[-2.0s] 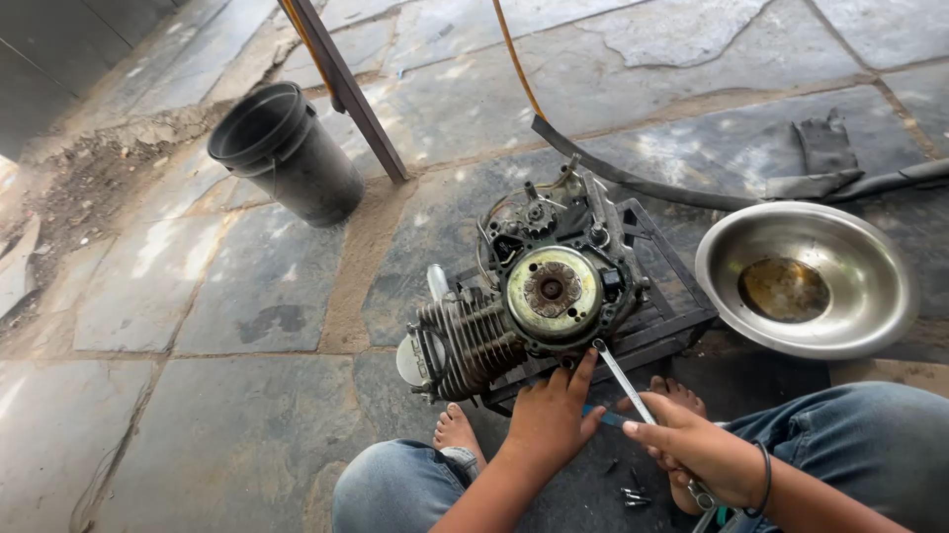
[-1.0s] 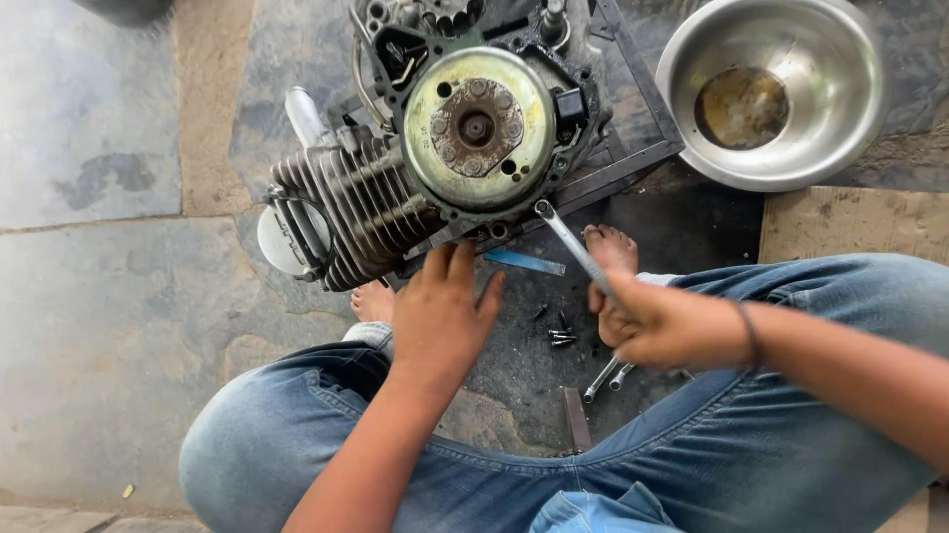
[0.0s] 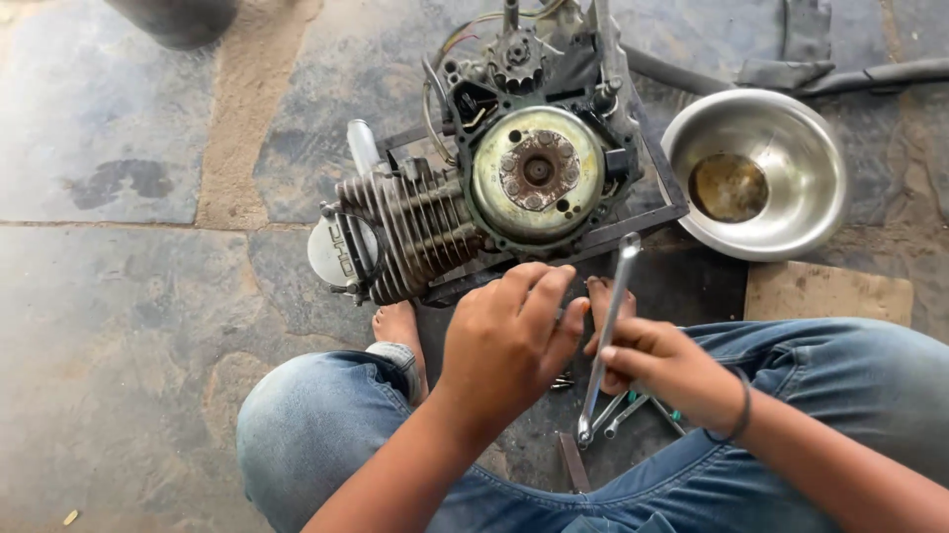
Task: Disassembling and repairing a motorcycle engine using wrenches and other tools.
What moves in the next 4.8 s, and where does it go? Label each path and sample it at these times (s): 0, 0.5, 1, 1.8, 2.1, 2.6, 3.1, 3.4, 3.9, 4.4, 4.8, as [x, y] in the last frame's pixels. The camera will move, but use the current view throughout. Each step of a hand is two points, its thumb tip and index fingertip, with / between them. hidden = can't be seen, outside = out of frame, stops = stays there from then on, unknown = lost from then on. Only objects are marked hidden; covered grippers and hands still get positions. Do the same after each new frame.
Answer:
silver double-ended ring spanner: [607, 341] [564, 332] [591, 333] [672, 282] [598, 336] [588, 336] [596, 340] [662, 260] [648, 288] [625, 284] [634, 281]
left hand: [579, 309]/[562, 271] [557, 321]/[537, 287] [579, 377]/[575, 307] [578, 371]/[572, 312] [572, 371]/[569, 320] [570, 380]/[566, 313] [563, 371]/[561, 318] [568, 367]/[563, 317] [574, 369]/[570, 326] [584, 391]/[586, 351] [600, 330]/[580, 290]
right hand: [604, 354]/[590, 356] [565, 342]/[557, 337] [593, 323]/[586, 332] [660, 256]/[652, 282] [596, 322]/[580, 317] [582, 305]/[566, 305] [592, 307]/[577, 298] [614, 264]/[625, 255] [592, 256]/[615, 247] [582, 255]/[596, 246] [583, 263]/[601, 248]

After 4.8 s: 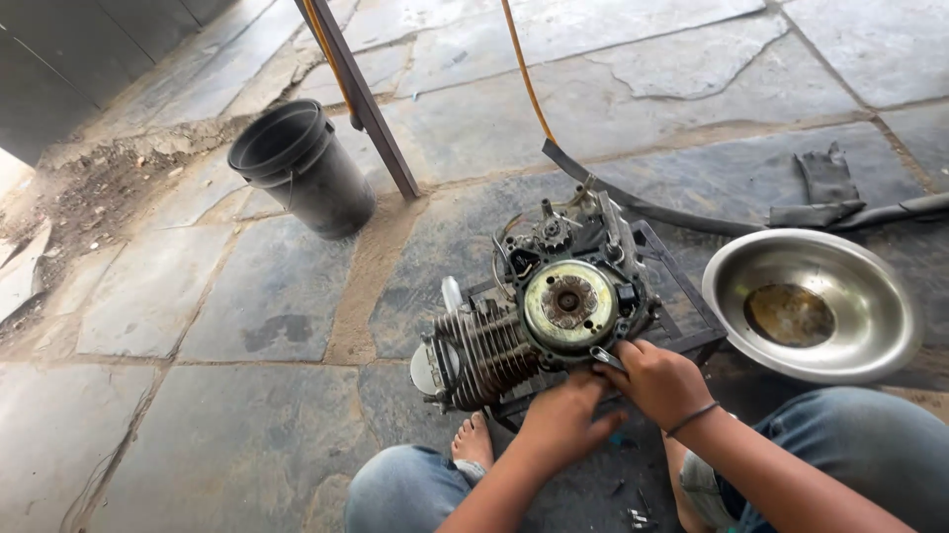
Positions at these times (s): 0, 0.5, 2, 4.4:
left hand: [623, 422]/[606, 389] [625, 409]/[590, 384] [623, 408]/[600, 390] [660, 410]/[634, 378]

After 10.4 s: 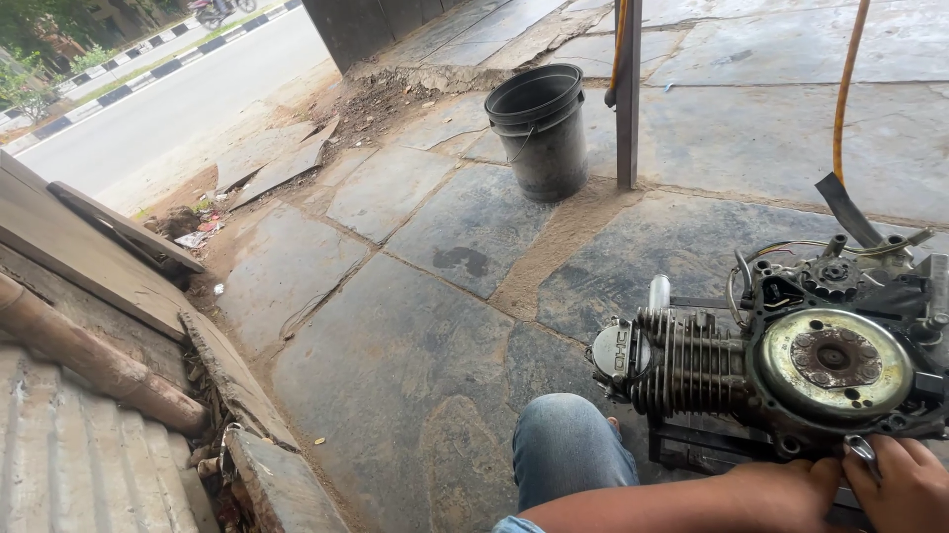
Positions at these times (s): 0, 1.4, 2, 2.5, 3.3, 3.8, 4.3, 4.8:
silver double-ended ring spanner: [881, 477] [905, 475] [897, 476] [903, 482] [898, 475] [893, 475] [895, 473] [884, 473]
left hand: outside/[830, 469] [849, 519]/[846, 464] [834, 517]/[839, 495] outside/[842, 482] outside/[840, 493] outside/[835, 502] outside/[831, 504] [810, 527]/[820, 509]
right hand: [846, 449]/[864, 448] [850, 444]/[876, 450] [856, 438]/[876, 442] [855, 467]/[865, 447] [874, 462]/[861, 446] [860, 453]/[885, 448] [856, 443]/[889, 451] [847, 446]/[877, 449]

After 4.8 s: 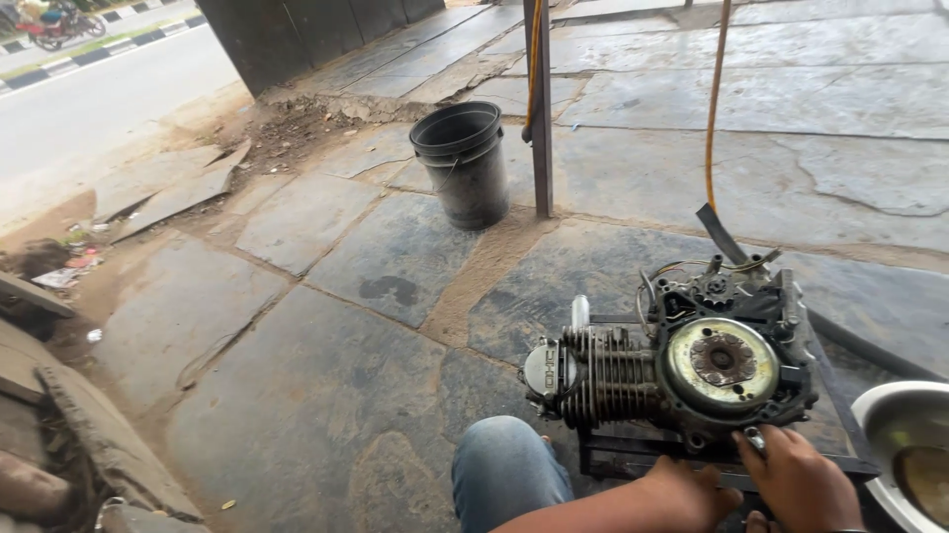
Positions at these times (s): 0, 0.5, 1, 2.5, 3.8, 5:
silver double-ended ring spanner: [776, 465] [774, 467] [772, 462] [784, 475] [775, 484] [777, 484]
left hand: [724, 523]/[731, 505] outside/[735, 516] [721, 525]/[733, 516] outside outside/[730, 528] [716, 522]/[693, 508]
right hand: [746, 444]/[769, 445] [743, 445]/[753, 431] [741, 436]/[763, 437] [744, 443]/[775, 452] [745, 460]/[754, 433] [744, 460]/[754, 435]

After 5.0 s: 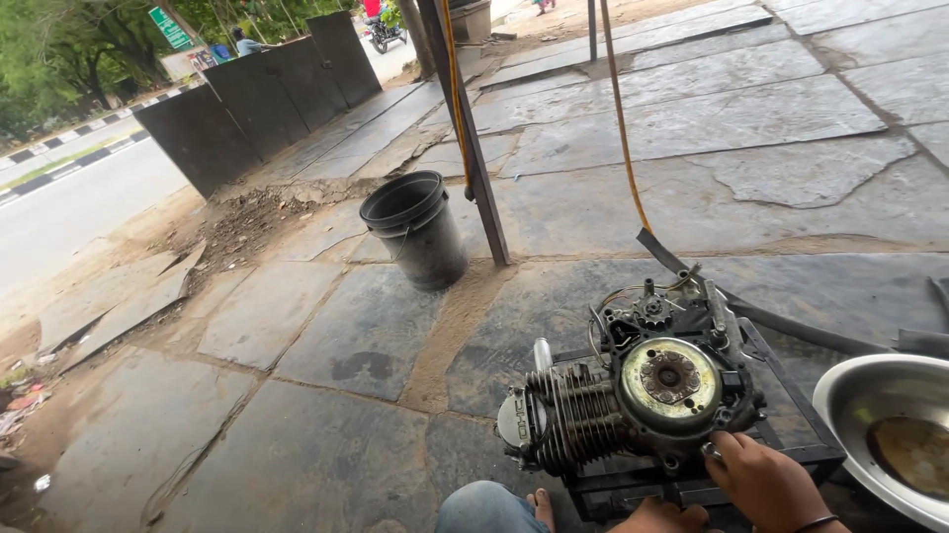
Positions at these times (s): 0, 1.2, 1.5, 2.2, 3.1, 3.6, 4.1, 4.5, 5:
silver double-ended ring spanner: [746, 481] [749, 477] [751, 477] [747, 479] [746, 478] [759, 477] [766, 487] outside outside
left hand: outside/[687, 524] outside outside outside outside outside outside/[740, 514] outside outside
right hand: [712, 464]/[716, 438] [700, 449]/[715, 441] [701, 450]/[727, 452] [706, 457]/[717, 439] [708, 451]/[718, 440] [702, 455]/[717, 441] [751, 425]/[732, 430] [737, 491]/[722, 499] [740, 501]/[725, 494]

